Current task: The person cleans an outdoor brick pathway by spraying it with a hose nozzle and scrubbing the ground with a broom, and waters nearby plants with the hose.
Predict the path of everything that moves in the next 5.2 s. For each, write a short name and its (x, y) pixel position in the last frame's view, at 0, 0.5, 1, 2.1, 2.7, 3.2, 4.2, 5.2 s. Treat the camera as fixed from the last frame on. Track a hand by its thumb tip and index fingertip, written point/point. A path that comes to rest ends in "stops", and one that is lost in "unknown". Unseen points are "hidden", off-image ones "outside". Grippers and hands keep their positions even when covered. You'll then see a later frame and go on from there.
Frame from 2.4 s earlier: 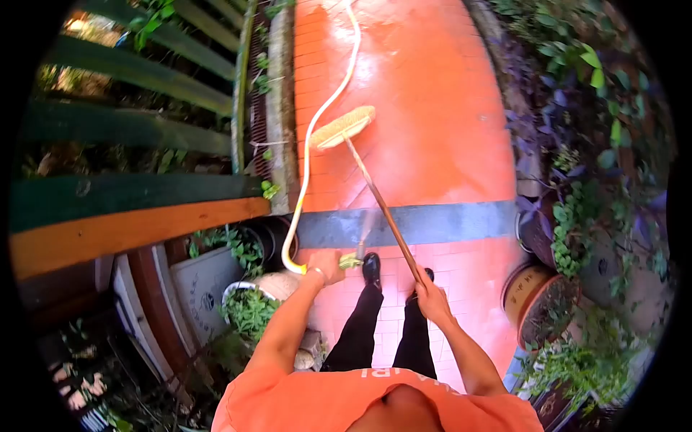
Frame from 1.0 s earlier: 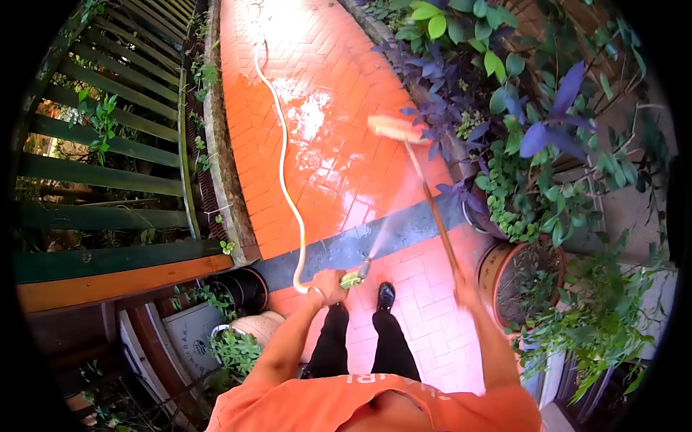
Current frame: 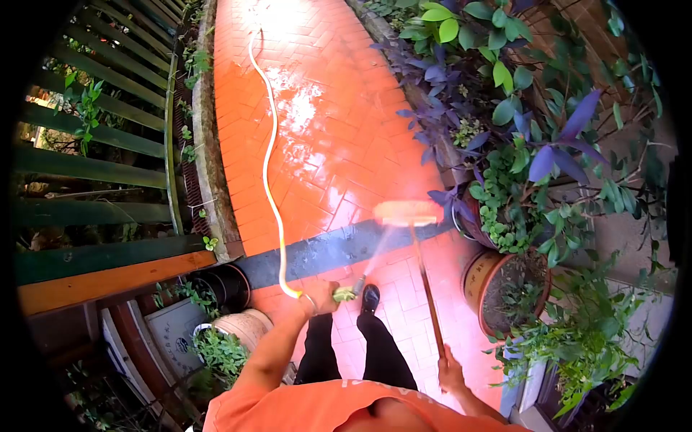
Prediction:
long-handled scrub broom: (421, 261) (424, 227) (410, 158) (393, 240) (369, 167) (349, 61) (352, 66) (320, 127)
white garden hose with green spray nozzle: (346, 293) (337, 287) (343, 283) (305, 254) (264, 190) (266, 169) (270, 157) (265, 175)
left hand: (336, 298)/(334, 292) (329, 296)/(328, 291) (340, 292)/(335, 286) (301, 262)/(299, 260) (263, 196)/(260, 198) (267, 177)/(263, 178) (271, 161)/(269, 163) (265, 177)/(266, 180)
right hand: (443, 357)/(447, 343) (453, 352)/(455, 336) (439, 230)/(439, 221) (432, 340)/(432, 322) (407, 274)/(411, 263) (374, 90)/(372, 88) (417, 123)/(413, 114) (385, 171)/(380, 163)

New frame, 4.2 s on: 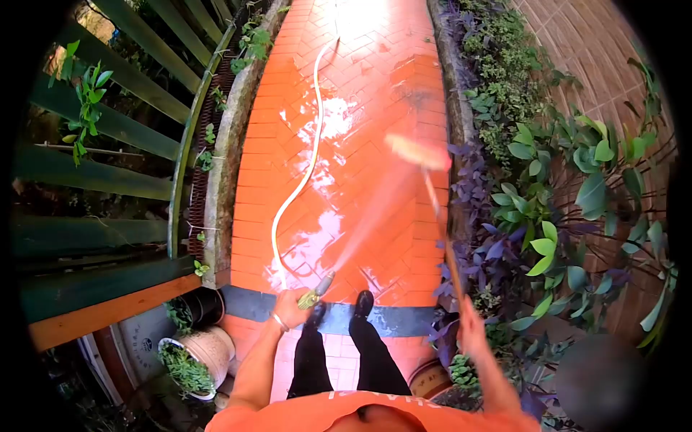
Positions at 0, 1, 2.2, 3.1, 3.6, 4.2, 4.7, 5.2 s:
long-handled scrub broom: (437, 207) (373, 271) (334, 226) (334, 294) (344, 254) (378, 220) (381, 210) (329, 256)
white garden hose with green spray nozzle: (314, 295) (300, 303) (229, 309) (262, 322) (243, 316) (256, 317) (269, 305) (228, 294)
left hand: (314, 302)/(311, 301) (301, 309)/(300, 308) (231, 319)/(232, 316) (258, 327)/(257, 325) (242, 323)/(242, 321) (254, 322)/(254, 322) (270, 312)/(269, 310) (233, 301)/(233, 304)
right hand: (459, 321)/(461, 305) (412, 366)/(411, 348) (390, 327)/(385, 308) (364, 383)/(367, 366) (385, 372)/(389, 355) (409, 322)/(414, 306) (402, 282)/(402, 268) (357, 336)/(359, 320)

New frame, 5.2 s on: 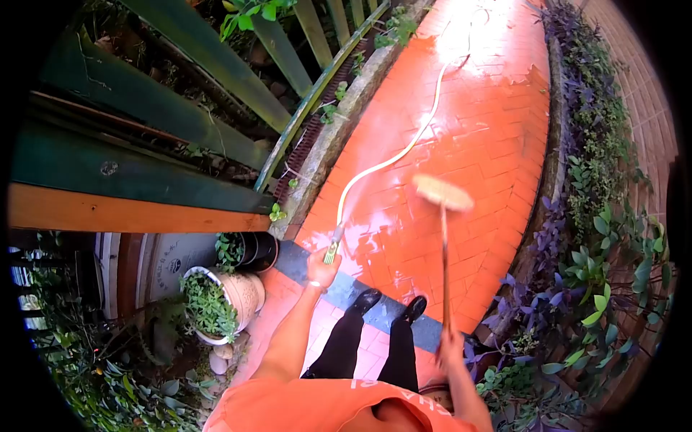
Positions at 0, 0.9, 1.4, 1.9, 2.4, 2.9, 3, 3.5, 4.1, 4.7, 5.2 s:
long-handled scrub broom: (446, 248) (403, 116) (424, 135) (406, 156) (416, 79) (444, 211) (441, 201) (461, 184) (511, 124) (554, 91) (547, 118)
white garden hose with green spray nozzle: (333, 248) (308, 240) (317, 198) (310, 222) (311, 202) (324, 180) (322, 171) (338, 164) (394, 119) (444, 85) (454, 58)
left hand: (336, 258)/(333, 261) (312, 247)/(309, 251) (321, 204)/(318, 208) (312, 228)/(311, 232) (316, 206)/(312, 208) (324, 197)/(321, 199) (325, 179)/(319, 183) (341, 169)/(336, 170) (396, 123)/(393, 124) (447, 89)/(441, 89) (455, 59)/(452, 59)
right hand: (443, 330)/(447, 316) (412, 183)/(414, 173) (502, 204)/(494, 185) (473, 245)/(471, 221) (427, 123)/(428, 121) (478, 316)/(482, 295) (458, 304)/(462, 289) (475, 287)/(476, 272) (530, 208)/(532, 200) (564, 125)/(561, 125) (567, 157)/(563, 154)

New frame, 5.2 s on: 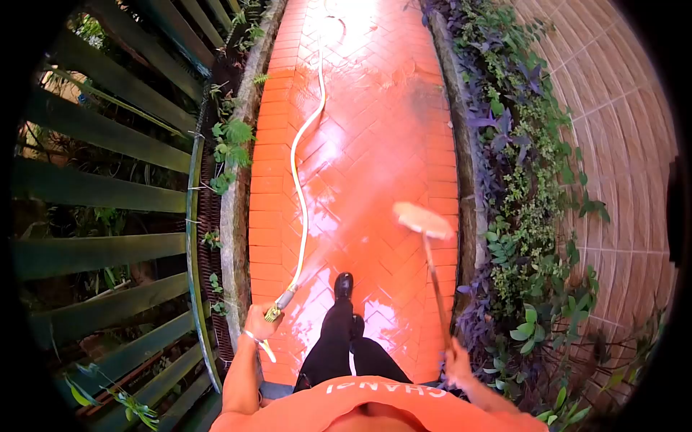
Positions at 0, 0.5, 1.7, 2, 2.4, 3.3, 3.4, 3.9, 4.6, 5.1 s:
long-handled scrub broom: (432, 270) (459, 197) (445, 106) (437, 54) (424, 103) (319, 90) (353, 115) (373, 101) (421, 47) (424, 39)
white garden hose with green spray nozzle: (278, 308) (264, 278) (331, 207) (320, 210) (297, 225) (248, 231) (247, 237) (275, 186) (317, 136) (347, 97)
left hand: (279, 315)/(276, 315) (267, 285)/(264, 286) (337, 213)/(331, 215) (327, 213)/(324, 215) (305, 225)/(302, 229) (254, 233)/(252, 236) (252, 237)/(250, 241) (278, 191)/(275, 194) (321, 140)/(318, 142) (350, 101)/(348, 103)
right hand: (451, 347)/(448, 336) (483, 294)/(484, 280) (492, 145)/(491, 155) (467, 82)/(464, 88) (470, 140)/(464, 142) (377, 128)/(372, 121) (438, 161)/(429, 149) (447, 145)/(444, 139) (460, 74)/(457, 78) (464, 63)/(463, 68)

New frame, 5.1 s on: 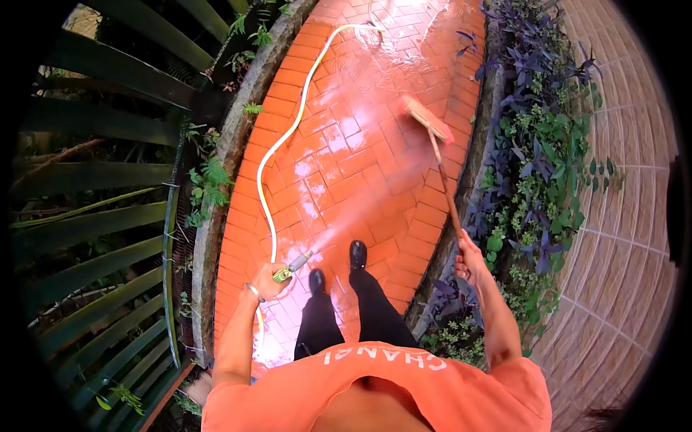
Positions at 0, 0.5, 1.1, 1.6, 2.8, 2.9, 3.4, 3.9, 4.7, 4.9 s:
long-handled scrub broom: (441, 166) (434, 185) (433, 168) (426, 171) (391, 165) (395, 143) (348, 159) (318, 138) (397, 60) (421, 58)
white garden hose with green spray nozzle: (288, 271) (289, 264) (282, 265) (282, 259) (245, 261) (227, 260) (212, 254) (209, 221) (263, 93) (276, 86)
left hand: (288, 280)/(285, 281) (289, 273)/(286, 272) (282, 275)/(277, 274) (284, 269)/(281, 267) (248, 269)/(245, 270) (233, 270)/(229, 273) (219, 261)/(219, 262) (214, 228)/(211, 233) (267, 99)/(258, 102) (279, 93)/(272, 95)
right hand: (463, 238)/(463, 231) (444, 259)/(450, 248) (441, 243)/(446, 234) (435, 248)/(437, 238) (406, 236)/(411, 221) (415, 224)/(419, 210) (382, 236)/(384, 223) (341, 217)/(346, 199) (426, 113)/(426, 106) (456, 137)/(456, 129)

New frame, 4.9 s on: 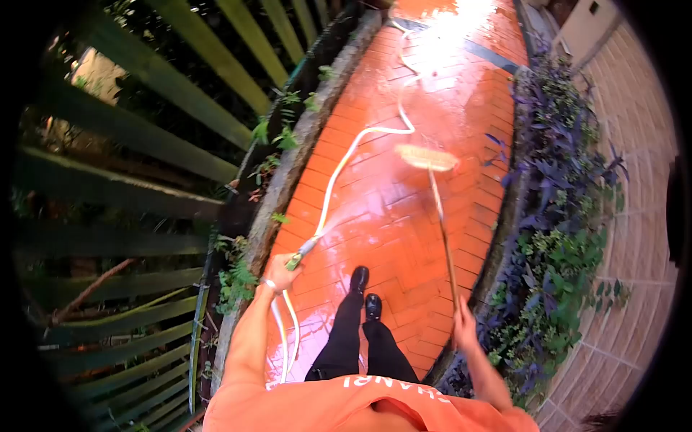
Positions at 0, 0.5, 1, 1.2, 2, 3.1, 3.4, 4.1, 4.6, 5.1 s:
long-handled scrub broom: (442, 218) (483, 233) (471, 259) (477, 243) (510, 179) (519, 122) (513, 118) (516, 81) (516, 82) (474, 37)
white garden hose with green spray nozzle: (297, 258) (302, 253) (331, 227) (342, 230) (403, 232) (406, 134) (428, 118) (455, 96) (425, 93) (406, 86)
left hand: (301, 268)/(294, 268) (305, 261)/(300, 262) (332, 236)/(327, 236) (342, 240)/(338, 240) (404, 238)/(400, 237) (407, 139)/(404, 138) (428, 122)/(425, 120) (457, 98)/(454, 97) (433, 98)/(429, 98) (415, 90)/(411, 92)
right hand: (458, 313)/(462, 298) (489, 301)/(486, 302) (466, 354)/(472, 342) (482, 318)/(484, 307) (524, 236)/(523, 230) (546, 184)/(544, 179) (535, 162)/(532, 158) (539, 108)/(535, 111) (567, 130)/(562, 118) (494, 64)/(491, 63)

